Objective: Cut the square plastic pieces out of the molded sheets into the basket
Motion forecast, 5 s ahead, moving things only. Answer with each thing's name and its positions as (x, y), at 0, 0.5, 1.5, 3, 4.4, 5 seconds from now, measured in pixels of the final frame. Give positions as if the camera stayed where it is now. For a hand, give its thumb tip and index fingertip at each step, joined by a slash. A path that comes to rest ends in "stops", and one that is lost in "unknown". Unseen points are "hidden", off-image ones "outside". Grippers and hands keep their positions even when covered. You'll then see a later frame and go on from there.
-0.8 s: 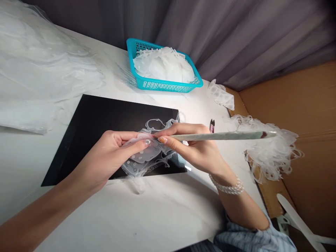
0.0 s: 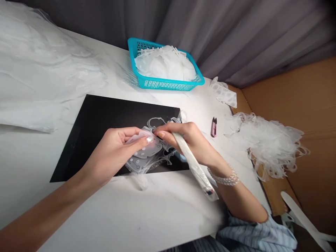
white-handled craft knife: (192, 162) (179, 171) (188, 163) (177, 159) (216, 197) (230, 189)
translucent square plastic piece: (146, 143) (144, 144) (147, 144) (150, 144) (148, 147) (154, 145)
left hand: (155, 137)/(156, 134) (156, 143)/(155, 140) (154, 141)/(157, 139) (159, 144)/(155, 142) (158, 137)/(144, 144) unknown
right hand: (161, 131)/(157, 137) (159, 139)/(155, 146) (154, 131)/(155, 139) (154, 133)/(156, 137) (163, 140)/(160, 140) (169, 133)/(167, 130)

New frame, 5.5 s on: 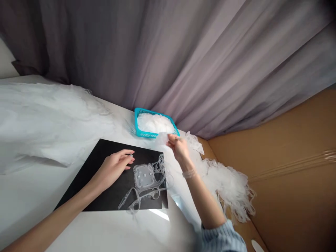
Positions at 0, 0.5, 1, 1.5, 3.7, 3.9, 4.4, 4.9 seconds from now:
white-handled craft knife: (183, 150) (185, 129) (179, 179) (157, 173) (169, 154) (158, 156) (153, 157) (148, 165)
translucent square plastic piece: (144, 176) (146, 180) (142, 182) (137, 188) (138, 158) (135, 159) (135, 156) (135, 156)
translucent molded plastic sheet: (149, 183) (148, 186) (150, 185) (146, 187) (143, 173) (140, 177) (134, 177) (134, 177)
left hand: (132, 153)/(135, 152) (145, 168)/(142, 162) (144, 197)/(147, 187) (116, 201)/(127, 201) (130, 181)/(134, 169) (129, 181)/(133, 168) (131, 181)/(133, 166) (130, 180)/(132, 165)
right hand: (167, 133)/(167, 137) (178, 123)/(172, 126) (161, 167)/(161, 167) (149, 160)/(148, 158) (153, 148)/(148, 150) (141, 153)/(135, 154) (135, 160)/(133, 164) (133, 164)/(132, 167)

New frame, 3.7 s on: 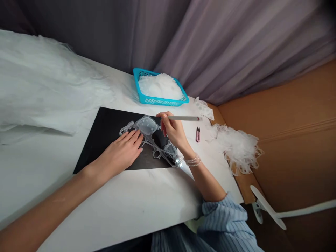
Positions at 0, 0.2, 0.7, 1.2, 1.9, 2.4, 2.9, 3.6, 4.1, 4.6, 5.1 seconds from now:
white-handled craft knife: (181, 118) (169, 121) (163, 123) (159, 132) (148, 151) (203, 111) (207, 149) (166, 156) (189, 149) (198, 156) (191, 140)
translucent square plastic piece: (147, 125) (144, 126) (143, 123) (143, 123) (146, 123) (179, 115) (135, 144) (137, 142) (134, 134) (138, 138) (136, 141)
translucent molded plastic sheet: (154, 139) (152, 142) (145, 143) (145, 143) (144, 134) (153, 137) (155, 139) stops
left hand: (141, 147)/(144, 136) (141, 147)/(143, 135) (143, 147)/(142, 133) (142, 146)/(141, 133) (140, 147)/(141, 133) (145, 144)/(143, 134) (140, 123)/(154, 135) (145, 137)/(146, 141) (137, 126)/(142, 122) (141, 128)/(148, 125) (137, 122)/(146, 124)
right hand: (163, 112)/(157, 116) (149, 118)/(143, 121) (144, 127)/(142, 131) (143, 131)/(141, 134) (144, 134)/(136, 129) (190, 107)/(187, 108) (164, 130)/(156, 135) (148, 135)/(162, 139) (160, 123)/(175, 130) (153, 136)/(176, 142) (151, 130)/(171, 135)

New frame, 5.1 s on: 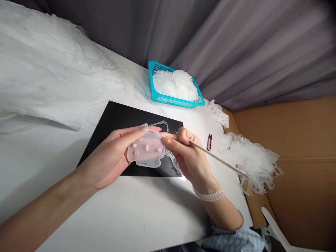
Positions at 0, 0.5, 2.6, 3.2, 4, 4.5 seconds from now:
white-handled craft knife: (216, 158) (232, 108) (243, 121) (10, 53) (186, 94) (285, 117)
translucent square plastic piece: (147, 148) (194, 101) hidden hidden hidden hidden
translucent molded plastic sheet: hidden hidden hidden (4, 62) outside (160, 104)
left hand: (150, 126)/(160, 129) (136, 118)/(143, 119) outside outside unknown
right hand: (166, 138)/(187, 145) (206, 96)/(215, 106) (246, 117)/(241, 121) (15, 44)/(13, 42) unknown

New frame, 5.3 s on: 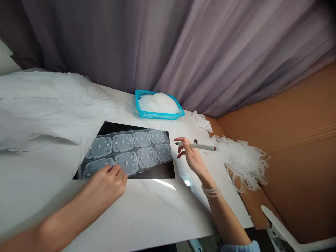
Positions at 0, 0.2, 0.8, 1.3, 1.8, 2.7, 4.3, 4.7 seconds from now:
white-handled craft knife: (198, 146) (186, 149) (176, 149) (173, 163) (151, 181) (211, 139) (213, 109) (191, 101)
translucent molded plastic sheet: (128, 153) (124, 155) (120, 156) stops
translucent square plastic piece: (163, 152) (162, 153) (160, 149) (160, 149) (163, 150) (185, 140) (181, 111) hidden
left hand: (111, 178)/(117, 181) (130, 175)/(131, 180) (143, 166)/(157, 161) (145, 167)/(157, 160) (143, 164)/(155, 159) (146, 161)/(155, 155) (145, 146)/(149, 140) (137, 148)/(144, 146)
right hand: (184, 139)/(175, 141) (170, 142)/(168, 141) (161, 149)/(158, 153) (159, 157)/(157, 160) (155, 160)/(152, 152) (201, 134)/(199, 130) (192, 103)/(190, 101) (179, 95)/(177, 94)

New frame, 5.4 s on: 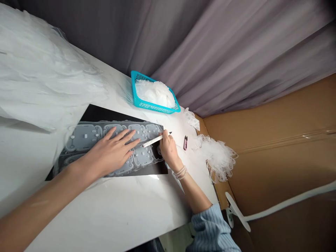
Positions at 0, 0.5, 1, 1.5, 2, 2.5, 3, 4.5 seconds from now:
white-handled craft knife: (155, 140) (187, 141) (163, 155) (145, 180) (151, 177) (208, 145) (219, 169) (189, 169)
translucent square plastic piece: (143, 155) (147, 149) (143, 145) (146, 147) (147, 145) (183, 140) (150, 153) (153, 150)
left hand: (131, 148)/(140, 139) (131, 157)/(140, 149) (128, 162)/(138, 153) (122, 160)/(136, 155) (120, 163)/(136, 156) (124, 161)/(139, 155) (156, 137)/(160, 146) (158, 152)/(159, 152)
right hand: (163, 135)/(160, 135) (167, 132)/(160, 131) (143, 149)/(142, 154) (140, 158)/(136, 159) (151, 152)/(145, 144) (201, 138)/(195, 137) (181, 143)/(171, 148) (164, 158)/(184, 168)

